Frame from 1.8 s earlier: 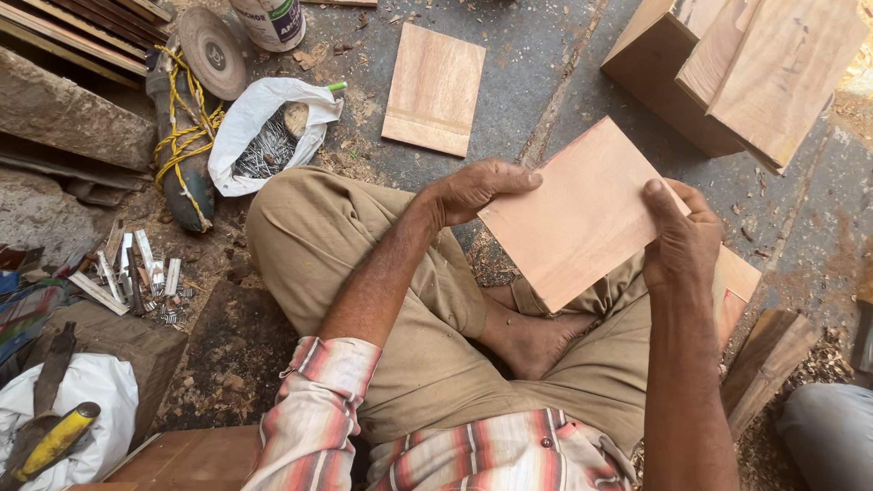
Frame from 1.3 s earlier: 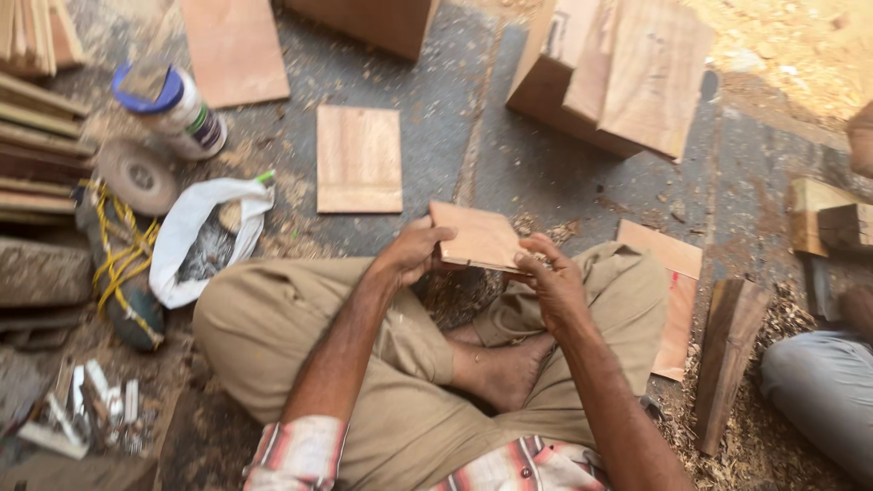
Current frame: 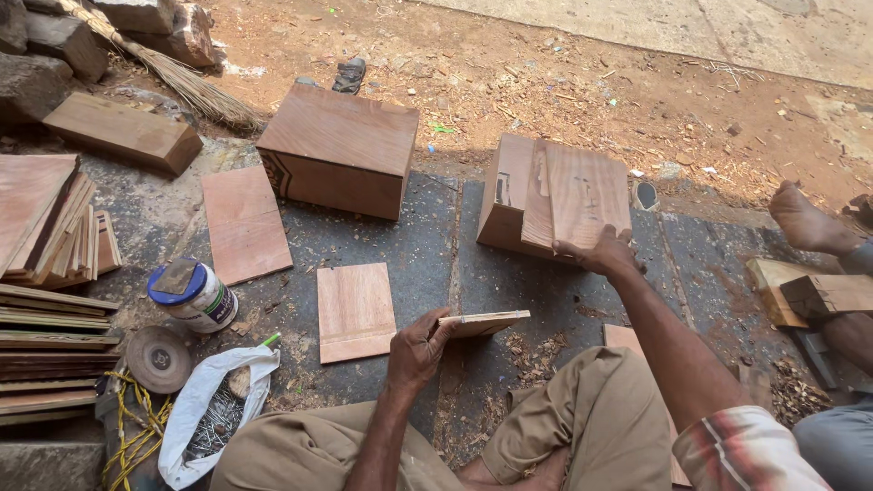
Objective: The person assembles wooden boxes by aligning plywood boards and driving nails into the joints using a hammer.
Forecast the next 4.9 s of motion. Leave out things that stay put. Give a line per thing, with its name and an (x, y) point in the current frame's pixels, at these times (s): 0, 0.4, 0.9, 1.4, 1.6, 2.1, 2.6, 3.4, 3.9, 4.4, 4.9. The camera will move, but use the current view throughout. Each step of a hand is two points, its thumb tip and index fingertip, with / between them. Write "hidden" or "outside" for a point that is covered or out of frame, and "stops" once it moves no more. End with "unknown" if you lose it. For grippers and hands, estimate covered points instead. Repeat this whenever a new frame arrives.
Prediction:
small square plywood panel with black print: (482, 325) (490, 330) (494, 326) (493, 334) (492, 335) (479, 347) (495, 346) (485, 347) (485, 358) stops
long rectangular plywood board: (589, 198) (593, 200) (497, 238) (542, 211) (513, 220) (493, 251) (495, 258) (484, 262) (478, 271) stops
left hand: (454, 327)/(450, 313) (452, 335)/(457, 314) (453, 333)/(459, 313) (456, 342)/(456, 334) (459, 340)/(461, 328) (470, 339)/(470, 333) (472, 335)/(471, 310) (459, 344)/(460, 324) (458, 321)/(457, 316) (455, 312)/(452, 313) (453, 308)/(452, 309)
right hand: (555, 248)/(614, 231) (554, 259)/(608, 220) (542, 258)/(536, 255) (570, 246)/(559, 240) (511, 273)/(537, 258) (455, 312)/(512, 279) (564, 268)/(566, 265) (533, 362)/(525, 315) (523, 347)/(522, 331) (528, 339)/(524, 332) (528, 339)/(527, 329)

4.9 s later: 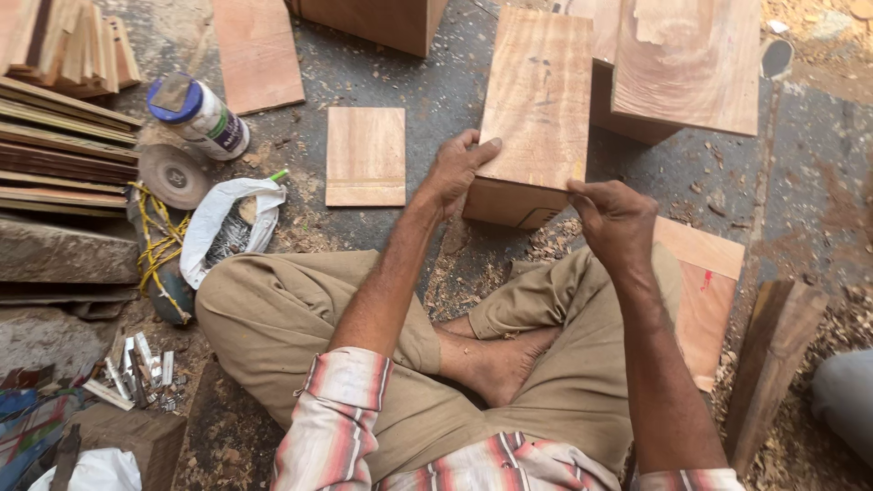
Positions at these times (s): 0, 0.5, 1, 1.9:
small square plywood panel with black print: (518, 203) (527, 206) (545, 200) (606, 204)
long rectangular plywood board: (539, 98) (551, 97) (550, 94) (650, 96)
left hand: (498, 142)/(499, 145) (451, 177)/(457, 167) (489, 186)/(490, 176) (304, 184)/(299, 174)
right hand: (575, 192)/(577, 181) (588, 196)/(584, 190) (585, 187)/(590, 196) (700, 221)/(708, 202)

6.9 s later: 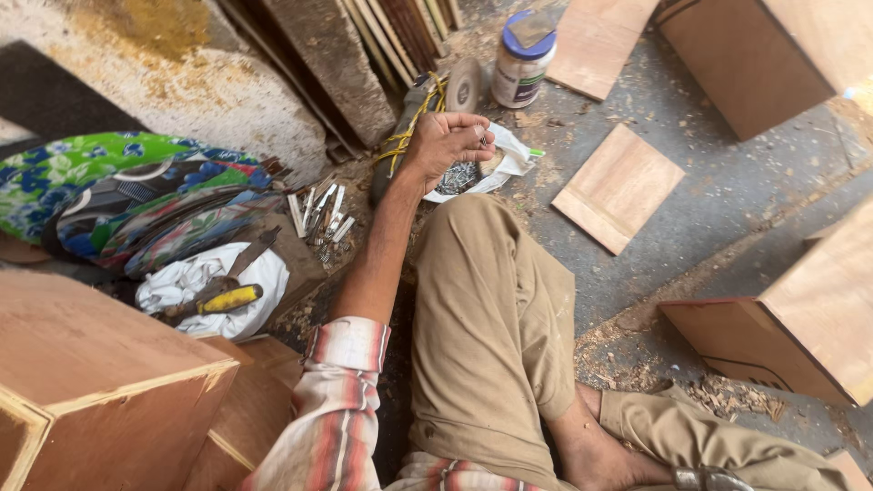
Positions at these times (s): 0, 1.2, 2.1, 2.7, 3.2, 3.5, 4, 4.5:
long rectangular plywood board: (835, 293) (835, 293) (835, 293) (835, 293) (835, 293) (856, 287) (840, 296) (835, 304)
claw hammer: (716, 481) outside outside outside outside outside stops
small steel nail: (484, 142) (672, 292) (826, 375) (828, 373) hidden hidden hidden hidden
left hand: (482, 128)/(486, 126) (669, 290)/(673, 290) (814, 368)/(848, 359) (811, 365)/(835, 356) (813, 329)/(841, 320) (845, 289)/(775, 240) (807, 309)/(745, 296) (811, 313)/(766, 297)
right hand: (664, 451)/(683, 460) outside outside outside outside outside (825, 402)/(835, 396) (821, 402)/(830, 398)

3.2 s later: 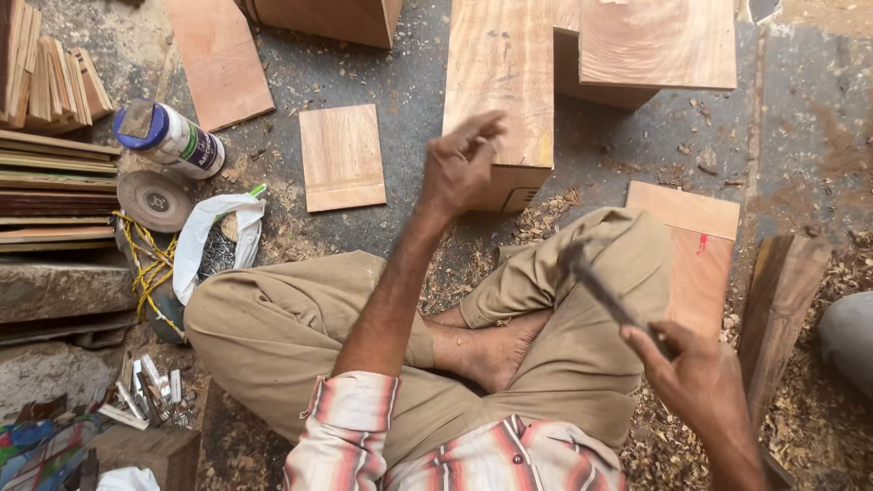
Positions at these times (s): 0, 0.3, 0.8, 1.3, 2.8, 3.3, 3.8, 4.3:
long rectangular plywood board: (501, 75) (507, 71) (503, 89) (503, 97) (516, 102) (521, 86) (515, 82) (512, 90)
claw hammer: (614, 303) (594, 339) (594, 339) (594, 339) (626, 274) (623, 187) (627, 177) (657, 179)
left hand: (494, 136)/(503, 112) (488, 87)/(439, 86) (492, 118)/(472, 139) (493, 121)/(479, 128) (504, 121)/(468, 129) (510, 122)/(487, 120) (503, 120)/(476, 118) (495, 117)/(460, 124)
right hand: (632, 333)/(651, 332) (604, 267)/(627, 233) (547, 176)/(547, 166) (546, 178)/(547, 170) (622, 298)/(638, 300) (611, 228)/(629, 209) (623, 225)/(648, 203) (644, 234)/(671, 211)

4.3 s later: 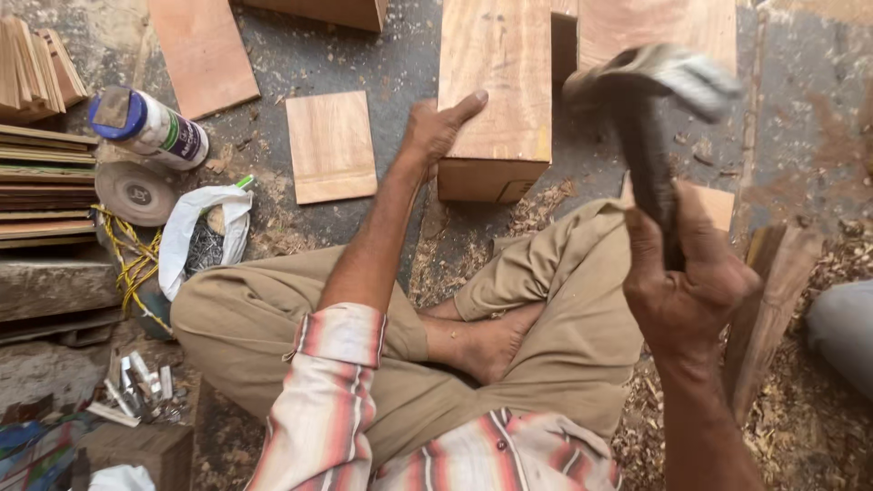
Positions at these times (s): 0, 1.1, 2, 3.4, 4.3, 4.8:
long rectangular plywood board: (495, 71) (485, 107) stops
claw hammer: (652, 164) (607, 287) (565, 285) (567, 300) (565, 294) (572, 297)
left hand: (483, 102)/(449, 110) (379, 154)/(385, 157) (351, 225)/(351, 222) (367, 237)/(367, 236) (371, 237)/(368, 235) (432, 178)/(425, 154)
right hand: (640, 222)/(668, 197) (602, 318)/(606, 309) (542, 296)/(562, 290) (564, 328)/(583, 313) stops

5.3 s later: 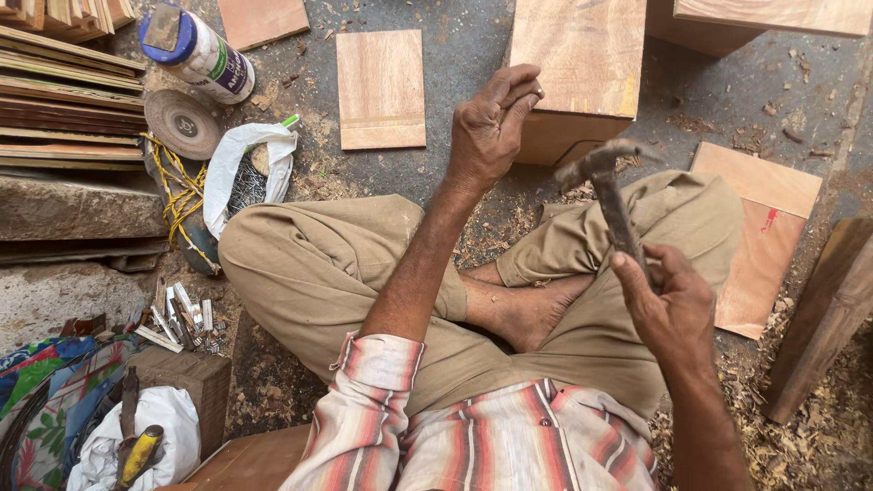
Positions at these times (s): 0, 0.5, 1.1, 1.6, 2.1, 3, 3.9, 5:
long rectangular plywood board: (578, 38) (578, 38) (578, 38) (577, 30) (577, 14) outside outside outside
claw hammer: (621, 225) (629, 119) (605, 147) (624, 154) (663, 144) (622, 119) (594, 123) (627, 101)
small steel nail: (540, 94) (537, 101) (527, 114) hidden hidden hidden hidden hidden
left hand: (531, 99)/(534, 72) (529, 107)/(531, 83) (523, 108)/(526, 89) (548, 48)/(519, 62) (555, 58)/(542, 75) (552, 47)/(541, 72) (548, 45)/(541, 61) (546, 27)/(538, 45)
right hand: (618, 261)/(627, 255) (629, 163)/(655, 146) (599, 172)/(627, 186) (610, 182)/(639, 180) (646, 188)/(679, 153) (623, 143)/(615, 164) (594, 149)/(619, 135) (630, 148)/(654, 114)

